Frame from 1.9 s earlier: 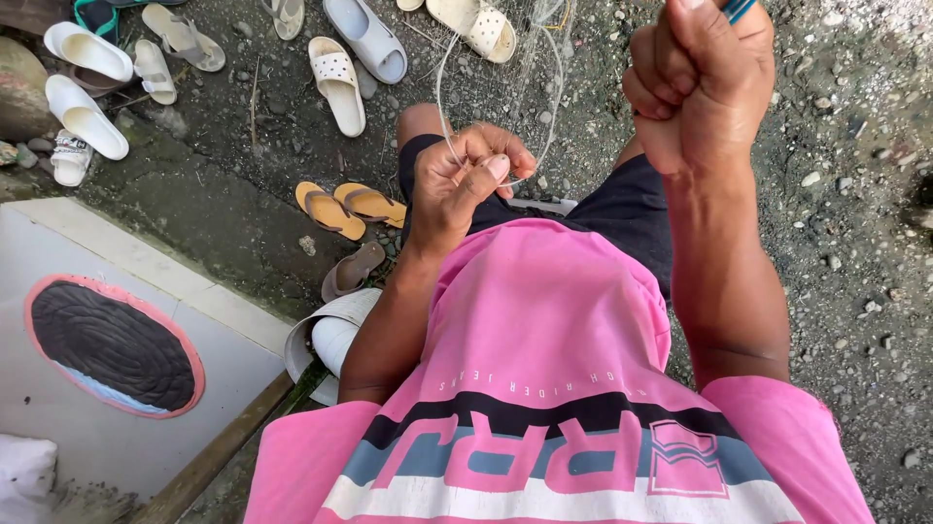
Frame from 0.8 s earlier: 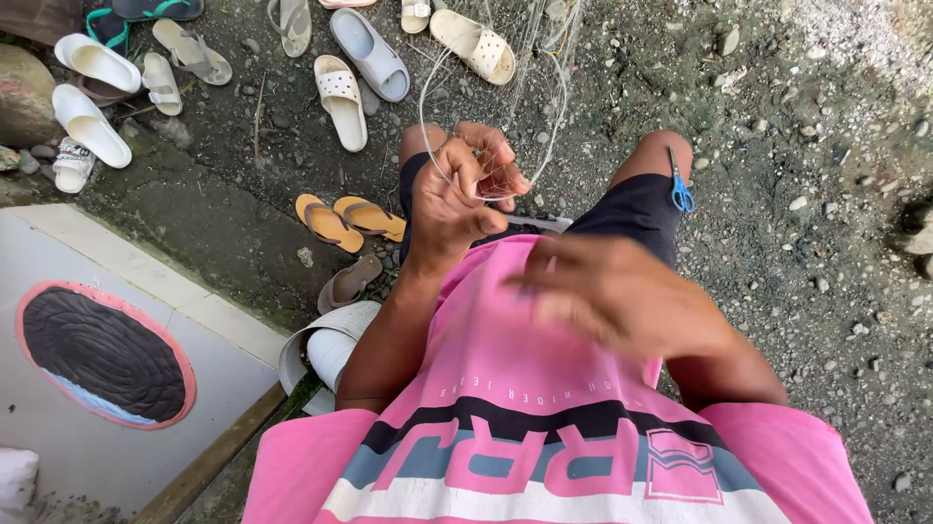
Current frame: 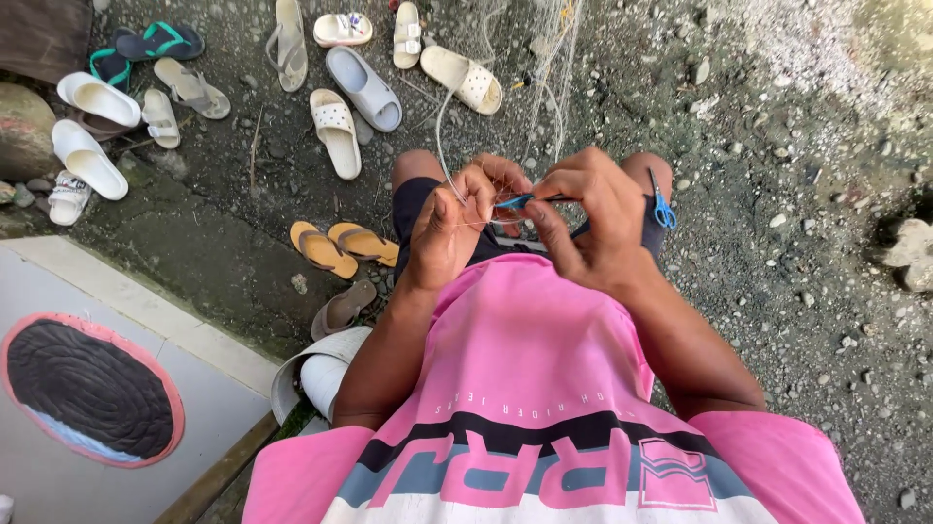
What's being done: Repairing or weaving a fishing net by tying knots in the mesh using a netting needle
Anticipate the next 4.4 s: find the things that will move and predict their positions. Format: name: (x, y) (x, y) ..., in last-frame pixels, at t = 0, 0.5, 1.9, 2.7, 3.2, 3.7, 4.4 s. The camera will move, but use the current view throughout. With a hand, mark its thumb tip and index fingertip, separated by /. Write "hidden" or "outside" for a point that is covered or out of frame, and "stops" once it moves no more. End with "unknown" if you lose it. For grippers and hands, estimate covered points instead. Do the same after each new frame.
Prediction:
teal netting needle: (534, 201) hidden (578, 188) (651, 169) (683, 159) (730, 126) (702, 127)
nylon fishing net with white edge rope: (536, 102) (539, 50) (518, 118) (507, 113) (509, 123) (514, 130) (518, 139)
left hand: (438, 201)/(485, 218) (520, 256)/(481, 209) (480, 204)/(477, 218) (511, 207)/(471, 213) (512, 196)/(472, 215) stops
right hand: (531, 206)/(533, 187) (473, 430)/(443, 427) (518, 178)/(519, 181) (596, 192)/(576, 195) (646, 183)/(605, 151) (682, 131)/(643, 124) (659, 103)/(633, 99)

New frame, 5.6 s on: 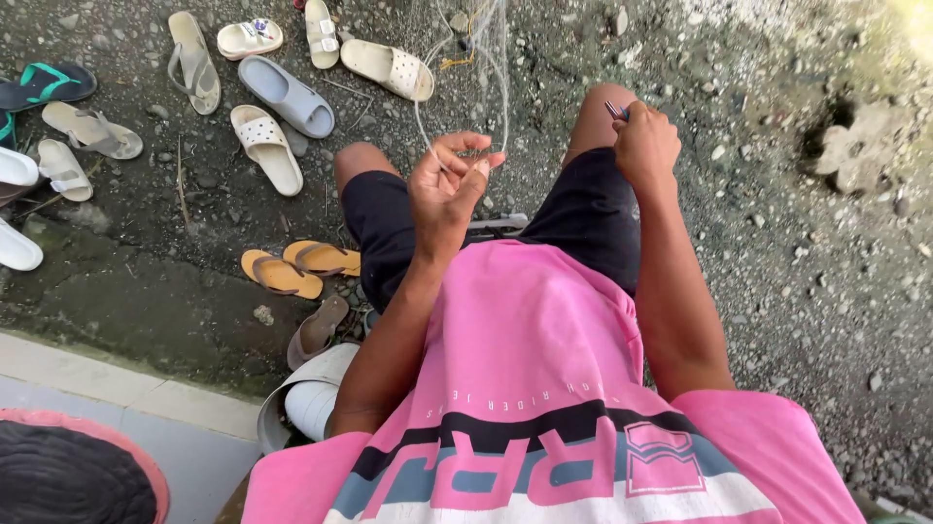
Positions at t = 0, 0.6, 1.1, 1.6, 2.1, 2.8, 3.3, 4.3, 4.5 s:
blue-handled scissors: (618, 112) (502, 203) (503, 210) (500, 191) hidden hidden (513, 159) (601, 187) (601, 187)
nylon fishing net with white edge rope: (481, 73) (464, 62) (465, 73) (434, 11) outside outside outside (440, 33) (451, 72)
left hand: (485, 168)/(471, 179) (462, 167)/(444, 181) (452, 166)/(434, 183) (428, 147)/(414, 163) (449, 114)/(435, 134) (440, 103)/(425, 117) (406, 138)/(389, 150) (399, 123)/(418, 144) (398, 132)/(421, 133)
right hand: (615, 128)/(626, 127) (482, 185)/(478, 183) (480, 173)/(470, 175) (503, 197)/(509, 194) (474, 239)/(473, 231) (475, 232)/(479, 226) (514, 159)/(513, 152) (618, 145)/(627, 130) (622, 286)/(594, 323)

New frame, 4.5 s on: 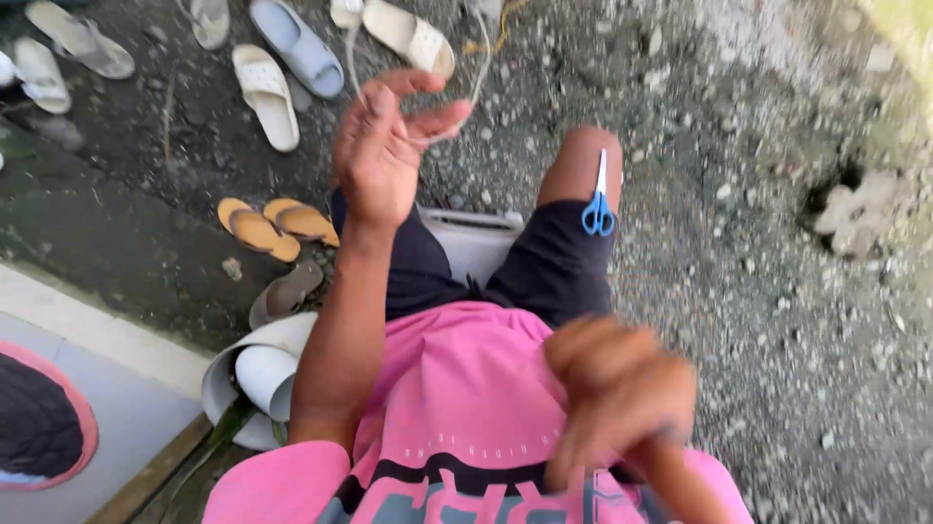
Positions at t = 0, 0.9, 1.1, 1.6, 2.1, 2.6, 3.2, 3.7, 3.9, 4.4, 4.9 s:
teal netting needle: hidden (637, 126) (648, 168) (607, 183) (616, 180) (615, 144) (625, 139) (785, 150) (658, 176) (652, 170) (703, 173)
nylon fishing net with white edge rope: (459, 36) (592, 23) (602, 58) (563, 90) (585, 103) (507, 8) outside outside outside (464, 29) (455, 36)
left hand: (385, 96)/(413, 103) (453, 41)/(474, 41) (406, 80)/(426, 75) (395, 84)/(425, 94) (452, 82)/(465, 97) (519, 134)/(456, 128) (525, 141)/(463, 141) (488, 145)/(436, 120) (479, 138)/(424, 109) (466, 129)/(412, 100) (453, 119)/(405, 96)
right hand: (611, 329)/(569, 361) (625, 86)/(616, 71) (640, 135)/(634, 117) (594, 155)/(586, 139) (599, 150)/(593, 129) (640, 125)/(605, 98) (651, 118)/(604, 97) (793, 160)/(768, 116) (599, 161)/(608, 124) (586, 133)/(595, 132) (641, 124)/(642, 138)

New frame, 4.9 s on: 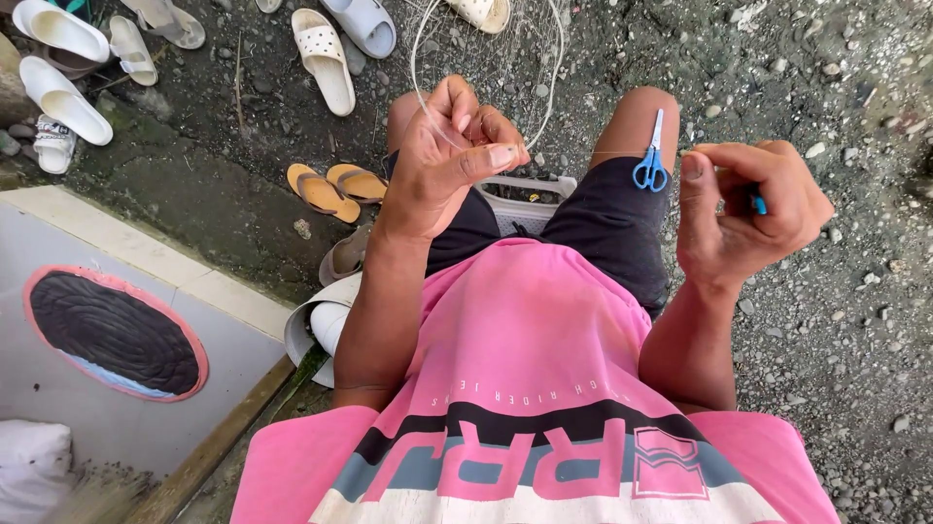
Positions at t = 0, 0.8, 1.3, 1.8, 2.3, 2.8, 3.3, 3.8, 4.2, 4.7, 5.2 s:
teal netting needle: (758, 204) (601, 175) (552, 90) (577, 149) (565, 156) (549, 161) (516, 115) (499, 182) (527, 192) (534, 148) (531, 128)
nylon fishing net with white edge rope: (510, 73) (521, 56) (469, 39) (504, 54) (492, 53) outside outside outside outside (499, 14) (507, 19)
left hand: (506, 154)/(462, 129) (521, 154)/(470, 132) (432, 108)/(456, 109) (475, 108)/(431, 124) (478, 122)/(428, 141) (475, 121)/(433, 147) (494, 125)/(446, 149) (510, 121)/(462, 148) (522, 111)/(477, 141) (501, 120)/(457, 140) (505, 115)/(461, 139)
right hand: (696, 153)/(699, 158) (533, 160)/(532, 139) (517, 76)/(519, 80) (549, 107)/(552, 109) (518, 111)/(521, 102) (504, 123)/(505, 115) (536, 103)/(528, 90) (486, 226)/(492, 211) (562, 247)/(544, 237) (547, 159)/(560, 105) (541, 137)/(544, 92)

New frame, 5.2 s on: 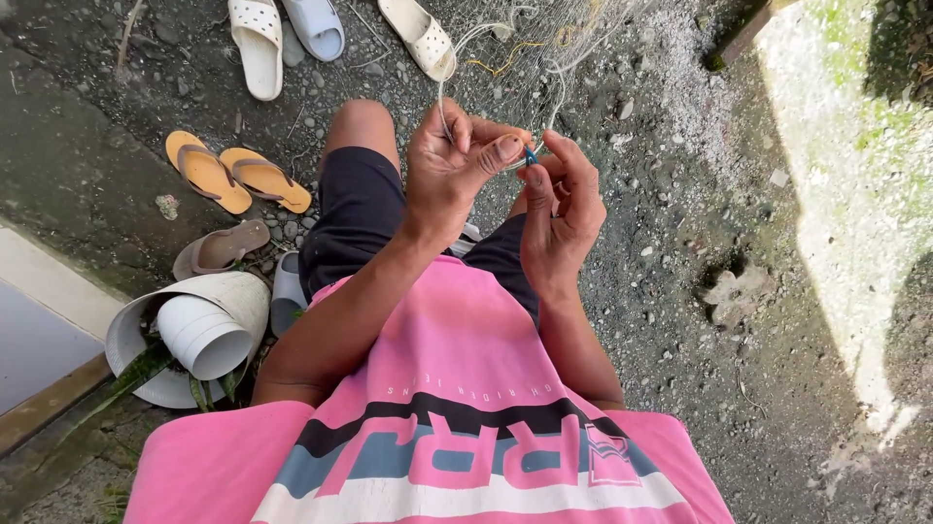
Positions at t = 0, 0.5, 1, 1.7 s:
teal netting needle: (531, 157) (554, 161) (678, 338) (516, 329)
nylon fishing net with white edge rope: (542, 65) (539, 64) (523, 63) (513, 56)
left hand: (517, 140)/(468, 148) (512, 146)/(467, 150) (507, 140)/(467, 161) (490, 139)/(461, 150)
right hand: (536, 167)/(552, 132) (557, 175)/(561, 147) (625, 306)/(605, 286) (489, 292)/(449, 284)

